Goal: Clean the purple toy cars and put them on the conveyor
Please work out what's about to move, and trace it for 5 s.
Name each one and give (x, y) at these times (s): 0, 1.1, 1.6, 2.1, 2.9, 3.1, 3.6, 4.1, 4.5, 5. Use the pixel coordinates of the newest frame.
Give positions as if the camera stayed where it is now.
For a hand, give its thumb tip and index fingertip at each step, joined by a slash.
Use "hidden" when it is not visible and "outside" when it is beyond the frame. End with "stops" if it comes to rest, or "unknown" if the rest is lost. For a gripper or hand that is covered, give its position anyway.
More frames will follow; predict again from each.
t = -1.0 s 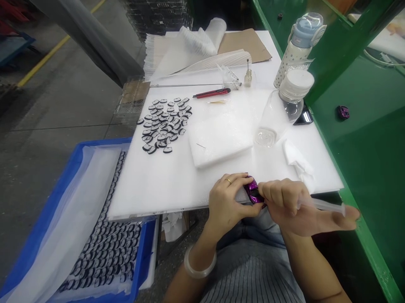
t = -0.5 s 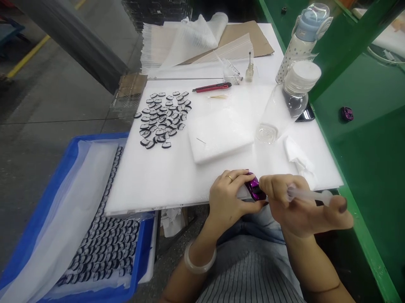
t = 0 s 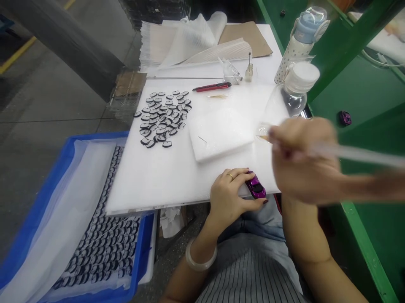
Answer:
purple toy car: (255, 185) (247, 172) stops
clear plastic syringe: (335, 151) (248, 138) stops
white wiping cloth: hidden hidden hidden (309, 114) (314, 107) (315, 105) (319, 99) (316, 108) (316, 121) (317, 118)
small black car window piece: hidden hidden hidden hidden (215, 183) (215, 185) (211, 186) (221, 177) stops
left hand: (261, 196)/(254, 178) (129, 205)/(127, 212) (125, 207)/(111, 220) (120, 194)/(105, 189) (214, 182)/(211, 175) (214, 182)/(211, 176) (212, 183)/(209, 178) (220, 171)/(220, 170) (221, 174)/(220, 172) (220, 176)/(220, 172)

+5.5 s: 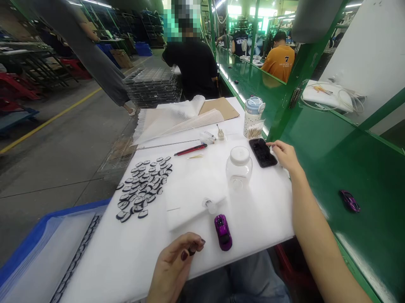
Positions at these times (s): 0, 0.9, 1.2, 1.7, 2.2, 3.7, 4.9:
white wiping cloth: hidden hidden hidden hidden (290, 171) (287, 203) (213, 252)
small black car window piece: (192, 250) (193, 247) (192, 248) (192, 246) (193, 245) (200, 252) (204, 256)
left hand: (188, 248)/(194, 238) (189, 247)/(194, 238) (188, 247)/(195, 239) (188, 243)/(194, 237) (189, 241)/(196, 235) (192, 255)/(205, 243) (200, 255)/(209, 245)
right hand: (273, 148)/(269, 150) (272, 150)/(266, 153) (276, 157)/(271, 161) (270, 168)/(272, 173) (274, 146)/(269, 151) (289, 189)/(284, 193) (220, 256)/(211, 258)

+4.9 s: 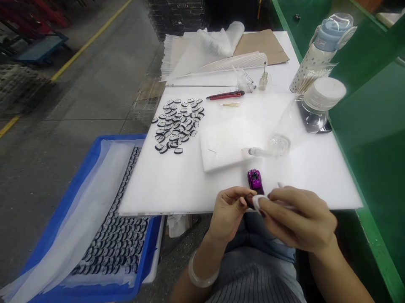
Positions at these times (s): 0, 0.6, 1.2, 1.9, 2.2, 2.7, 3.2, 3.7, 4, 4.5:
purple toy car: (255, 182) (255, 182) (256, 183) (256, 185) (256, 185) (256, 185) (259, 186) stops
white wiping cloth: (261, 201) (310, 183) (328, 193) (273, 192) (273, 192) (305, 189) (306, 191) (265, 198) (325, 176) (323, 179)
small black car window piece: (249, 201) (252, 200) (258, 192) (258, 190) (258, 191) (257, 192) (262, 191) stops
left hand: (249, 200)/(252, 194) (250, 198)/(253, 192) (258, 195)/(260, 189) (253, 190)/(256, 180) (254, 190)/(256, 180) (256, 200)/(263, 176) (262, 197)/(259, 177) (263, 198)/(259, 177) (256, 187)/(260, 178) (252, 183)/(259, 177)
right hand: (267, 206)/(259, 205) (334, 176)/(324, 180) (347, 186)/(334, 191) (265, 189)/(267, 192) (265, 189)/(267, 192) (273, 194)/(271, 193) (272, 191)/(266, 185) (270, 203)/(262, 201) (321, 175)/(324, 166) (276, 202)/(270, 193)

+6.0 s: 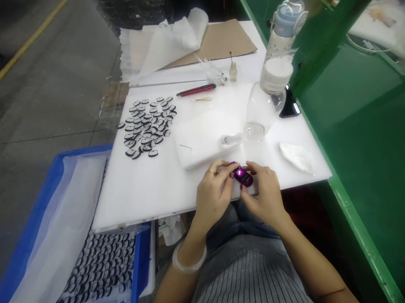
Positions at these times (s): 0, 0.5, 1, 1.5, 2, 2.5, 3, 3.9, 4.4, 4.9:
purple toy car: (241, 175) (385, 220) outside hidden hidden hidden hidden hidden hidden hidden
purple toy car: hidden outside outside (232, 180) (245, 183) (247, 181) (246, 182) (246, 181) (248, 182) (248, 185)
clear plastic syringe: (232, 140) (234, 139) (237, 139) (239, 138) (270, 155) (313, 172) (291, 171) (295, 188) (289, 190) (219, 132)
right hand: (243, 184)/(244, 164) (397, 237)/outside outside (234, 149)/(236, 132) (260, 160)/(257, 156) (331, 168)/(286, 182) (329, 154)/(286, 184) (335, 193)/(285, 199) (332, 190)/(282, 199) (227, 132)/(213, 132)

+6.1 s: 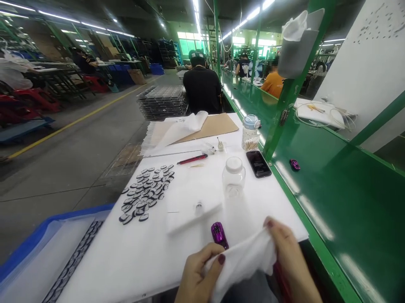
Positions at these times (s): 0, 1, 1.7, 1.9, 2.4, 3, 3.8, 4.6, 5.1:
white wiping cloth: (246, 258) hidden hidden hidden (230, 156) (279, 219) (214, 255) (245, 237) (230, 237)
clear bottle with white cap: (234, 178) hidden hidden hidden (226, 175) (227, 172) stops
small black car window piece: hidden hidden outside outside outside (189, 260) (209, 260) (218, 244) (219, 242)
left hand: (223, 253)/(223, 269) outside outside outside outside (191, 261)/(197, 252) (204, 262)/(213, 254) (216, 249)/(216, 240) (216, 245)/(216, 234)

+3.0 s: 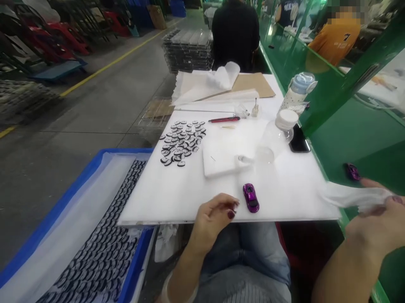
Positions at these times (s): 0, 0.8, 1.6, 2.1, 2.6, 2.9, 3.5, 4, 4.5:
white wiping cloth: (354, 197) (259, 211) (282, 205) (263, 201) (263, 202) (267, 206) (262, 199) (296, 190) (296, 190)
small black car window piece: (232, 210) (250, 214) (252, 203) (252, 202) (252, 203) (253, 204) (256, 206) (256, 204) (261, 200)
left hand: (235, 211)/(237, 205) (248, 215)/(251, 210) (250, 207)/(251, 200) (249, 204)/(251, 195) (249, 203)/(252, 194) (250, 205)/(254, 193) (256, 210)/(253, 193) (250, 201)/(253, 192) (252, 195)/(256, 190)
right hand: (287, 191)/(287, 189) (263, 214)/(257, 214) (271, 201)/(275, 207) (260, 200)/(259, 199) (258, 202)/(259, 202) (259, 203)/(261, 206) (263, 197)/(257, 195) (274, 199)/(271, 196) (263, 206)/(261, 198)

